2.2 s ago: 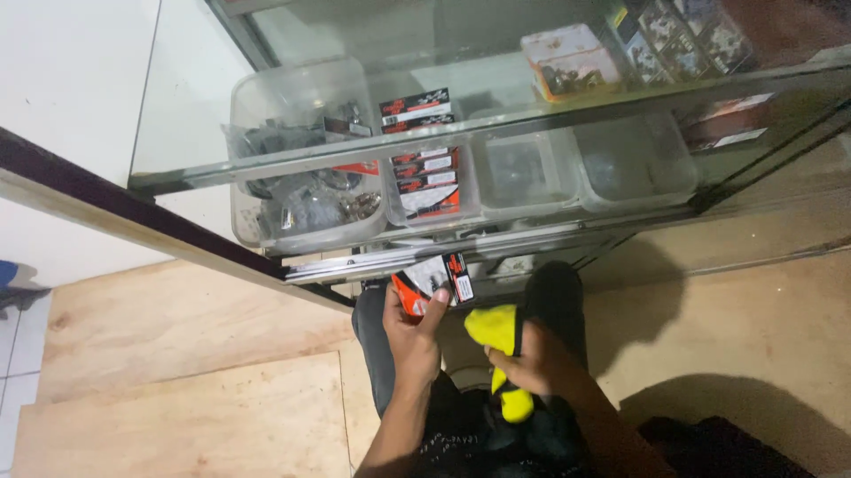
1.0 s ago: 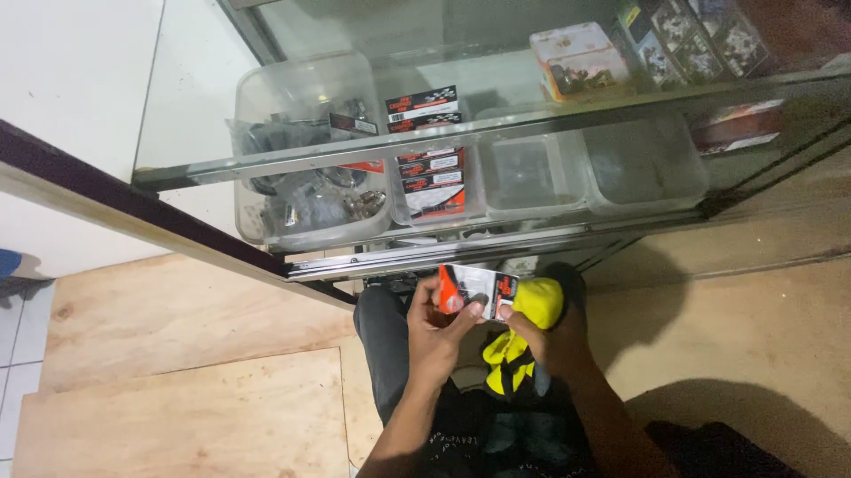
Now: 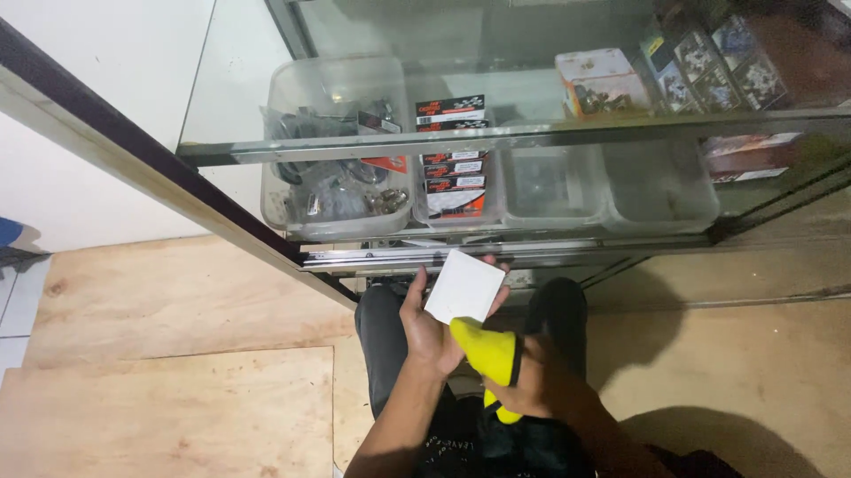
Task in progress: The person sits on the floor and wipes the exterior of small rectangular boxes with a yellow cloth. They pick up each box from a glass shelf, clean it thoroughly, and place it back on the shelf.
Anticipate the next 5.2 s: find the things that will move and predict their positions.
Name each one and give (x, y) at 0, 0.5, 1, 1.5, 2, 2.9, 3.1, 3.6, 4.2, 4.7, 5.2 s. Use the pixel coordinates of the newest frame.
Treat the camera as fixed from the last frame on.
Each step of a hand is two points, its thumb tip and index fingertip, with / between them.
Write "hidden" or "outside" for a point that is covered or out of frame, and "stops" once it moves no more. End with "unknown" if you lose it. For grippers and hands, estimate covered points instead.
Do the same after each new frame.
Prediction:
yellow cloth with black trim: (491, 357) (508, 337) (509, 341) (519, 334) (503, 348) (495, 339) (465, 356) (498, 326) (512, 325) (507, 332) (487, 363)
orange, white and black parts package: (464, 288) (472, 285) (481, 296) (459, 301) (456, 304) (455, 313) (464, 306) (460, 324) (459, 314) (466, 326) (477, 308)
left hand: (423, 271)/(477, 250) (396, 269)/(468, 245) (427, 290)/(482, 251) (394, 285)/(463, 250) (387, 293)/(455, 251) (397, 291)/(471, 257) (401, 290)/(473, 258) (409, 292)/(487, 266) (401, 298)/(475, 267) (440, 344)/(489, 296) (444, 352)/(467, 251)
right hand: (491, 375)/(496, 350) (498, 359)/(496, 338) (498, 369)/(490, 345) (503, 360)/(500, 347) (496, 374)/(493, 356) (481, 363)/(479, 340) (473, 383)/(475, 354) (475, 391)/(483, 361) (500, 355)/(503, 339) (497, 361)/(493, 343) (487, 375)/(492, 350)

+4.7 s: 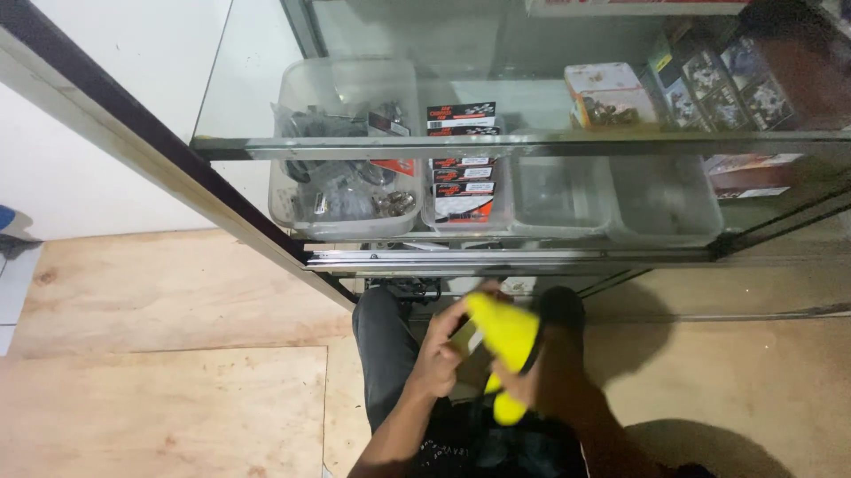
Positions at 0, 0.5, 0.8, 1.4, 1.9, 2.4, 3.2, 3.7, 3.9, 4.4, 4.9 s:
yellow cloth with black trim: (507, 340) (485, 371) (532, 326) (550, 333) (518, 341) (520, 342) (517, 339) (515, 340) (516, 343) (512, 339) (480, 369)
orange, white and black parts package: (469, 332) (482, 315) (476, 322) (477, 309) (468, 309) (455, 296) (466, 297) (458, 298) (453, 299) (468, 295) (455, 302)
left hand: (445, 349)/(492, 304) (450, 357)/(471, 258) (489, 335)/(487, 284) (491, 314)/(491, 291) (486, 313)/(485, 294) (457, 297)/(451, 279) (476, 301)/(470, 287) (464, 300)/(458, 287) (452, 298)/(448, 286) (452, 317)/(440, 255) (385, 293)/(449, 262)
right hand: (497, 369)/(493, 351) (485, 383)/(491, 358) (522, 346)/(524, 304) (527, 353)/(525, 340) (509, 354)/(505, 331) (505, 346)/(499, 334) (502, 343)/(503, 323) (500, 355)/(500, 340) (503, 350)/(500, 346) (495, 348)/(511, 329) (479, 383)/(477, 362)

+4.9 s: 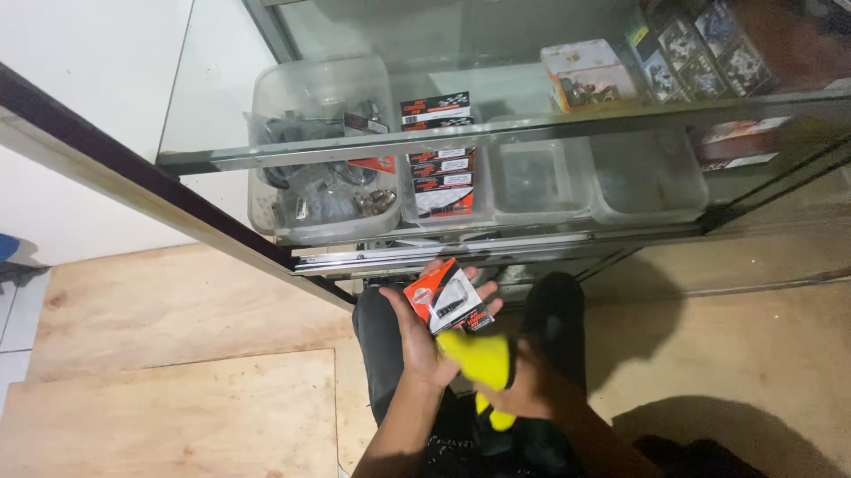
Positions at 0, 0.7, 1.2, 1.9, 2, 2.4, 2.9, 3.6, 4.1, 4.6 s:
yellow cloth with black trim: (483, 362) (478, 358) (502, 334) (511, 361) (506, 364) (514, 367) (535, 354) (515, 347) (486, 361) (488, 370)
orange, white and black parts package: (448, 299) (459, 301) (456, 317) (466, 328) (455, 318) (456, 327) (465, 331) (468, 327) (465, 314) (453, 309)
left hand: (378, 294)/(440, 259) (405, 291)/(458, 268) (411, 299)/(470, 276) (415, 314)/(476, 287) (403, 315)/(461, 280) (401, 319)/(465, 289) (411, 321)/(479, 295) (441, 310)/(500, 292) (432, 287)/(489, 280) (398, 294)/(457, 271)
right hand: (482, 376)/(479, 356) (484, 378)/(488, 364) (490, 351)/(488, 310) (501, 378)/(484, 348) (492, 387)/(482, 378) (502, 389)/(497, 368) (521, 380)/(515, 350) (505, 369)/(494, 350) (482, 378)/(476, 362) (482, 384)/(472, 363)

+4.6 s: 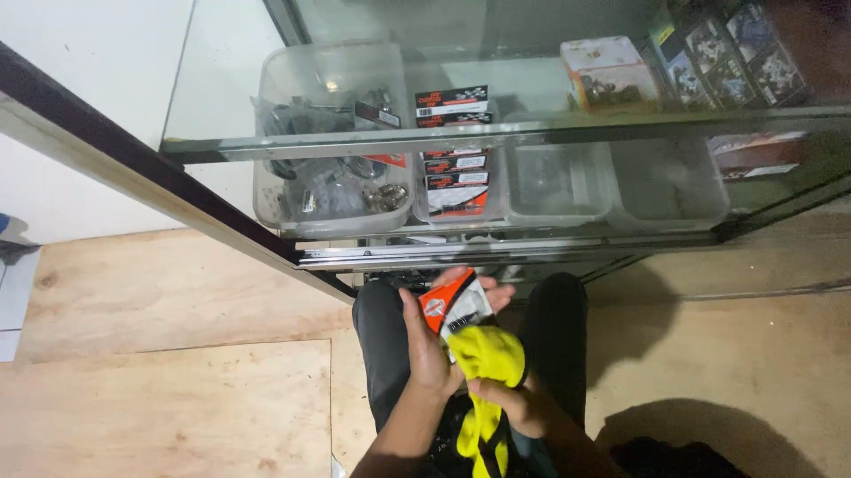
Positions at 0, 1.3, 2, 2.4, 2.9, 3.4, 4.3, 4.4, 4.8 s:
yellow cloth with black trim: (487, 369) (492, 359) (502, 342) (478, 358) (502, 368) (472, 373) (533, 333) (539, 334) (544, 317)
orange, white and black parts package: (456, 308) (450, 316) (458, 323) (477, 310) (452, 313) (472, 320) (476, 338) (477, 343) (483, 355)
left hand: (399, 291)/(461, 269) (391, 300)/(456, 270) (408, 308)/(472, 274) (431, 298)/(490, 275) (398, 287)/(457, 263) (424, 303)/(482, 280) (434, 278)/(511, 302) (439, 276)/(513, 321) (451, 270)/(523, 340)
right hand: (481, 384)/(470, 362) (475, 381)/(484, 355) (483, 362)/(483, 331) (470, 387)/(466, 369) (493, 394)/(494, 388) (473, 401)/(471, 388) (543, 367)/(546, 347) (551, 366)/(551, 342) (557, 349)/(545, 304)

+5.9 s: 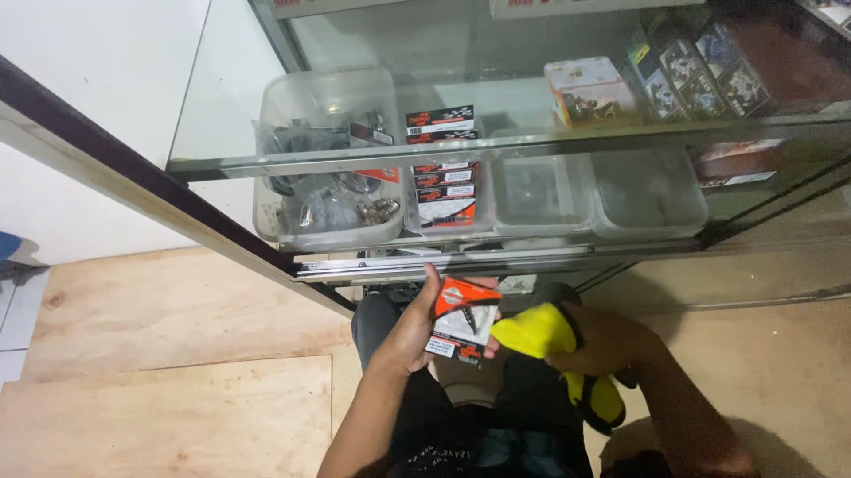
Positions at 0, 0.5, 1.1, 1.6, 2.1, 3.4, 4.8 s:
yellow cloth with black trim: (543, 337) (488, 367) (480, 358) (510, 368) (539, 323) (473, 209) (485, 213)
orange, white and black parts package: (463, 321) (473, 307) (475, 309) (443, 314) (484, 303) (437, 212) (441, 213)
left hand: (420, 261)/(495, 285) (422, 272)/(482, 269) (429, 313)/(491, 283) (401, 287)/(434, 265) (456, 314)/(454, 292) (428, 235)/(433, 189) (421, 233)/(429, 225)
right hand: (551, 367)/(559, 336) (502, 394)/(487, 369) (475, 386)/(476, 371) (513, 397)/(510, 382) (520, 317)/(529, 302) (497, 225)/(499, 209) (498, 237)/(507, 221)

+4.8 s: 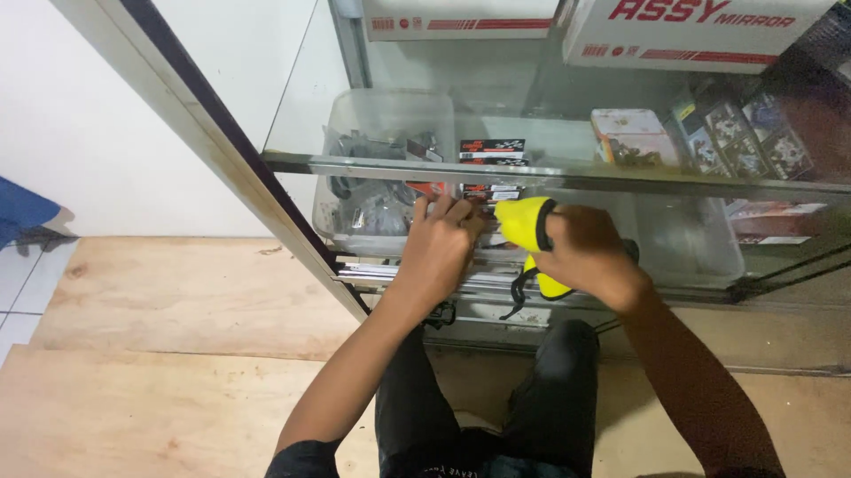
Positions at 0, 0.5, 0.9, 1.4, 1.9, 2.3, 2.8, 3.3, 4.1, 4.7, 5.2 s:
yellow cloth with black trim: (527, 228) (559, 305) (561, 341) (554, 345) (521, 341) (500, 353) (540, 361) (545, 351) (513, 355) (549, 338) (547, 329)
orange, white and black parts package: (422, 171) (422, 171) (407, 163) (406, 166) (473, 318) (456, 309) (502, 317) (508, 317) (472, 299) (488, 315) (490, 319)
left hand: (470, 237)/(478, 232) (420, 194)/(410, 173) (415, 173)/(409, 161) (415, 158)/(401, 163) (440, 333)/(447, 330) (472, 327)/(464, 284) (516, 329)/(523, 304) (522, 332)/(527, 317) (481, 305)/(492, 279) (490, 323)/(499, 304) (493, 326)/(502, 306)
right hand: (537, 252)/(547, 238) (552, 326)/(542, 298) (545, 356)/(542, 338) (533, 357)/(532, 341) (501, 355)/(499, 338) (486, 370)/(479, 356) (532, 379)/(521, 366) (537, 372)/(527, 357) (514, 375)/(501, 359) (554, 359)/(549, 325) (546, 352)/(541, 320)

